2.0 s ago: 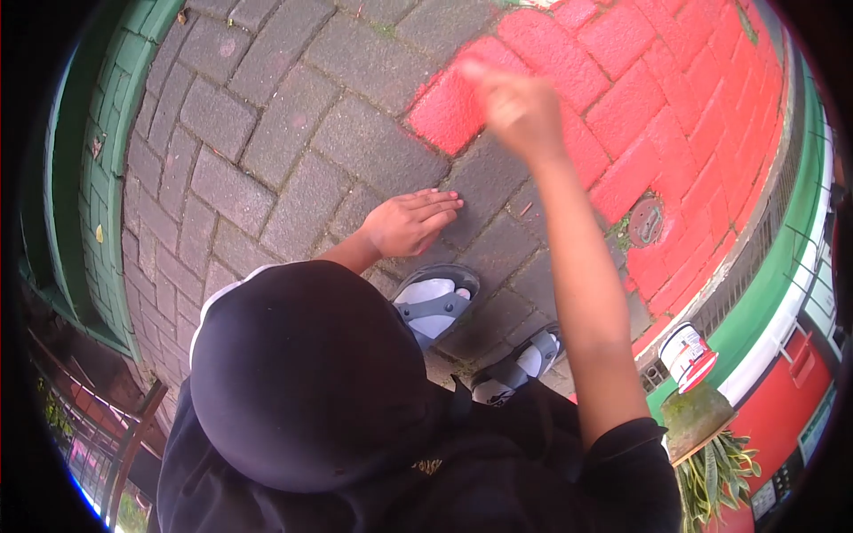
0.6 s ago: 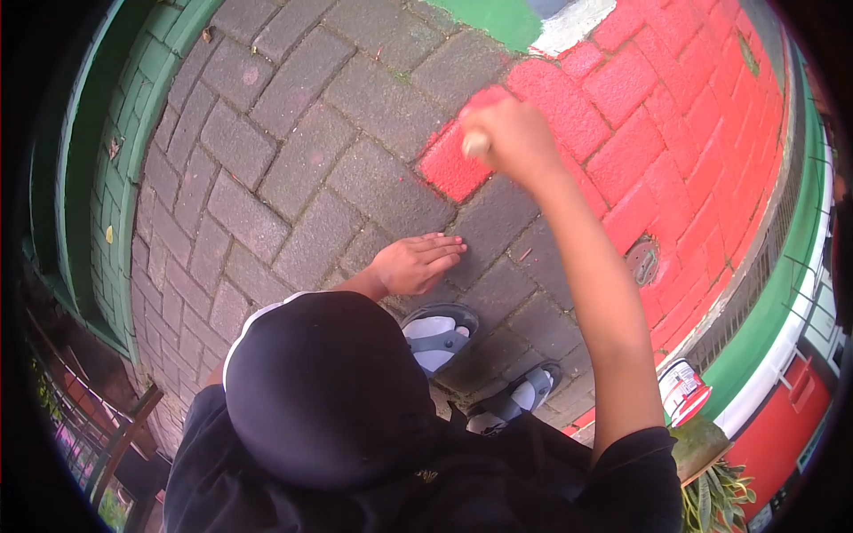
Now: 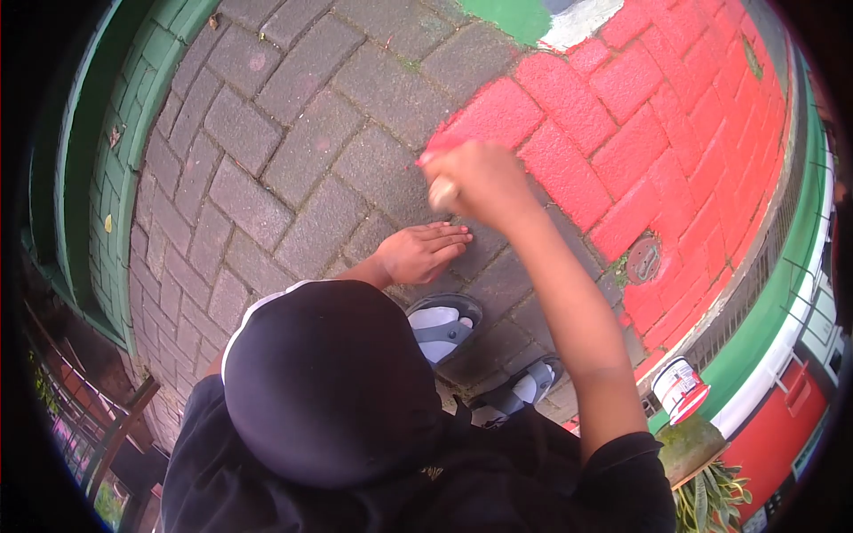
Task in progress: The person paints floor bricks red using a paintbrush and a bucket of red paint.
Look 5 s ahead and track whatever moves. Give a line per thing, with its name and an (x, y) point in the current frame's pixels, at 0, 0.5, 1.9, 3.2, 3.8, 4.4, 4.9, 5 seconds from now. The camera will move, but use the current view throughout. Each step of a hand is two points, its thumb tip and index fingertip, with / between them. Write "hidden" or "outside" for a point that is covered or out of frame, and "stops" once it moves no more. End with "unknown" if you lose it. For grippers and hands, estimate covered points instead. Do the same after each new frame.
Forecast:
wooden-handled paintbrush: (435, 173) (508, 119) (590, 145) (706, 367) (690, 449) (694, 424) (690, 410) (692, 414)
left hand: (444, 256)/(462, 246) (447, 260)/(465, 248) (410, 220)/(414, 206) (412, 234)/(416, 223) (354, 219)/(367, 194) (336, 207)/(362, 183) (317, 207)/(336, 175) (321, 207)/(338, 174)
right hand: (442, 174)/(446, 177) (503, 127)/(504, 130) (577, 146)/(577, 153) (712, 367)/(717, 349) (689, 459)/(692, 453) (700, 423)/(698, 427) (695, 407)/(694, 411) (698, 413)/(697, 417)

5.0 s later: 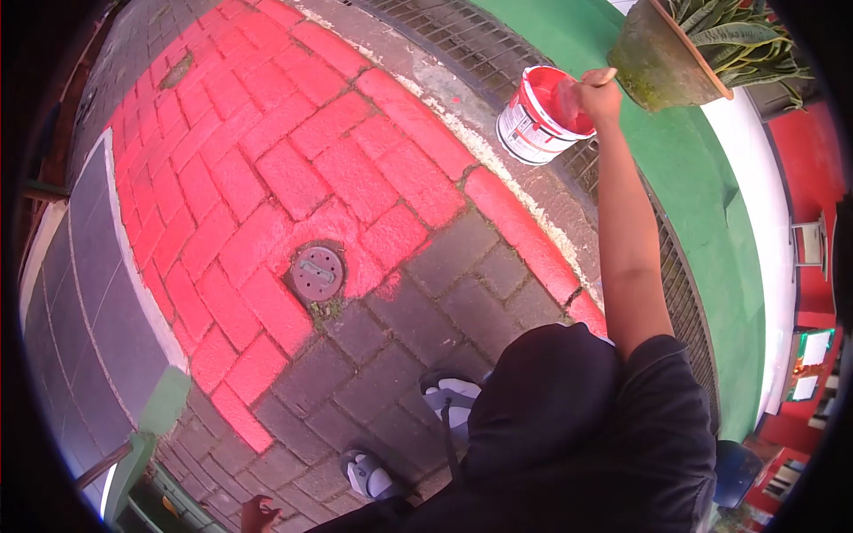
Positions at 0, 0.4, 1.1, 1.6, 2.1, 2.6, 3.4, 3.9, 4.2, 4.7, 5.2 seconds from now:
wooden-handled paintbrush: (577, 92) (592, 103) (594, 161) (463, 249) (444, 267) (479, 225) (455, 248) (429, 281) (498, 214) (465, 241) (491, 217)
left hand: (280, 508)/(269, 493) (287, 510)/(275, 495) (291, 513)/(278, 500) (294, 507)/(281, 493) (299, 507)/(287, 494) (297, 515)/(290, 504) (425, 360)/(388, 338) (423, 361)/(388, 338) (417, 364)/(387, 338) stops
right hand: (572, 83)/(584, 80) (590, 94)/(599, 93) (610, 161)/(611, 157) (465, 240)/(478, 234) (449, 271)/(455, 275) (471, 228)/(482, 234) (450, 256)/(457, 251) (436, 281)/(434, 281) (493, 217)/(497, 224) (470, 236)/(471, 242) (483, 216)/(491, 222)

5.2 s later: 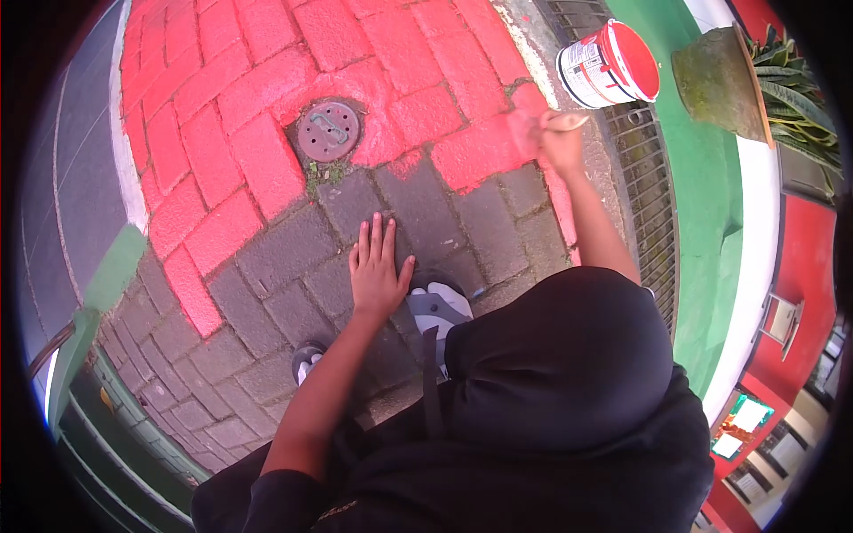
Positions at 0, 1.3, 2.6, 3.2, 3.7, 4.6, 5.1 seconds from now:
wooden-handled paintbrush: (538, 128) (530, 112) (513, 141) (488, 131) (520, 134) (467, 175) (482, 150)
right hand: (530, 125)/(537, 133) (519, 120)/(518, 123) (505, 134)/(511, 150) (478, 131)/(483, 142) (505, 134)/(511, 144) (464, 175)/(472, 187) (484, 154)/(485, 159)

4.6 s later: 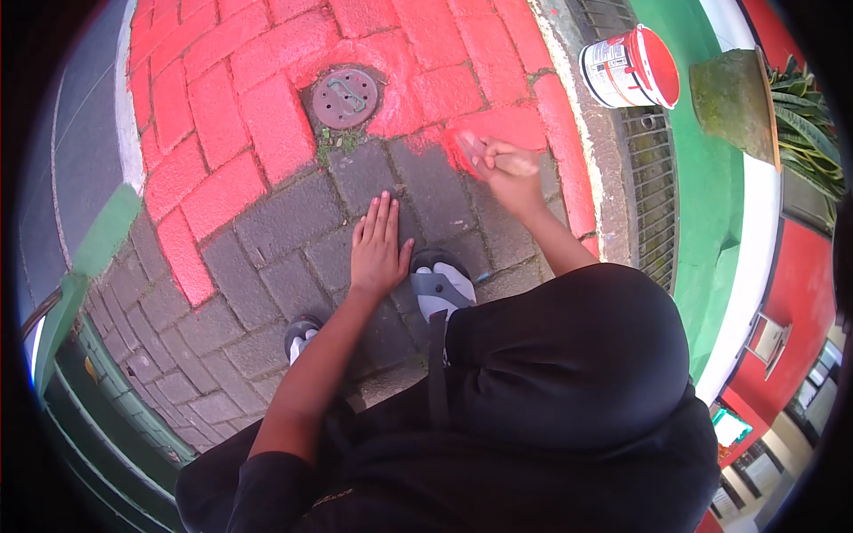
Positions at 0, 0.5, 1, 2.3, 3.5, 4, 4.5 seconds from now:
wooden-handled paintbrush: (488, 156) (504, 132) (530, 124) (516, 116) (522, 101) (526, 83) (522, 65)
right hand: (485, 155)/(492, 168) (506, 137)/(506, 142) (513, 122)/(533, 117) (508, 120)/(519, 116) (534, 104)/(533, 109) (529, 94)/(531, 97) (521, 73)/(527, 68)

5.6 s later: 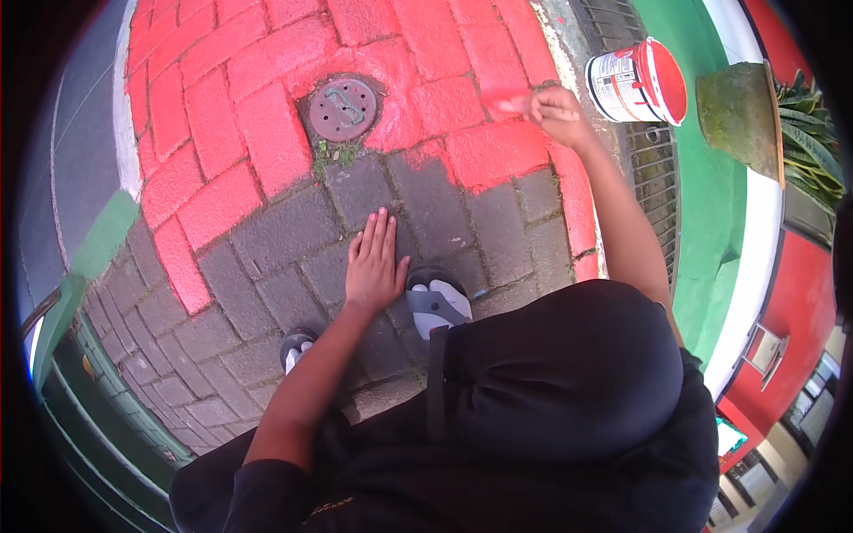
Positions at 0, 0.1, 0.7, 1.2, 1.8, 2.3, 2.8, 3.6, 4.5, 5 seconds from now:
wooden-handled paintbrush: (530, 108) (535, 126) (529, 111) (694, 85) (699, 97) (705, 130) (489, 174) (436, 152) (433, 149) (429, 176)
right hand: (533, 111)/(540, 118) (537, 127)/(549, 129) (537, 109)/(544, 118) (694, 78)/(702, 78) (698, 89)/(709, 97) (713, 137)/(707, 124) (478, 183)/(502, 189) (439, 160)/(447, 165) (439, 155)/(449, 162) (426, 186)/(443, 191)

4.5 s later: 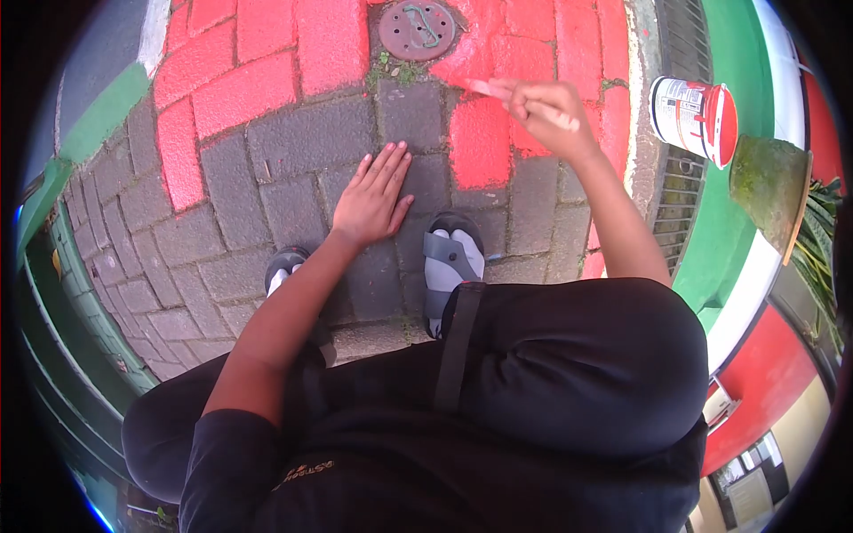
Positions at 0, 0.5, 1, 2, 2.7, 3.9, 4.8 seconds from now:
wooden-handled paintbrush: (513, 97) (503, 122) (502, 146) (436, 119) (497, 62) (405, 131) (392, 154)
right hand: (516, 106)/(526, 116) (496, 131)/(512, 142) (508, 158)/(508, 156) (443, 140)/(445, 142) (498, 72)/(498, 80) (407, 145)/(417, 146) (404, 159)/(411, 166)

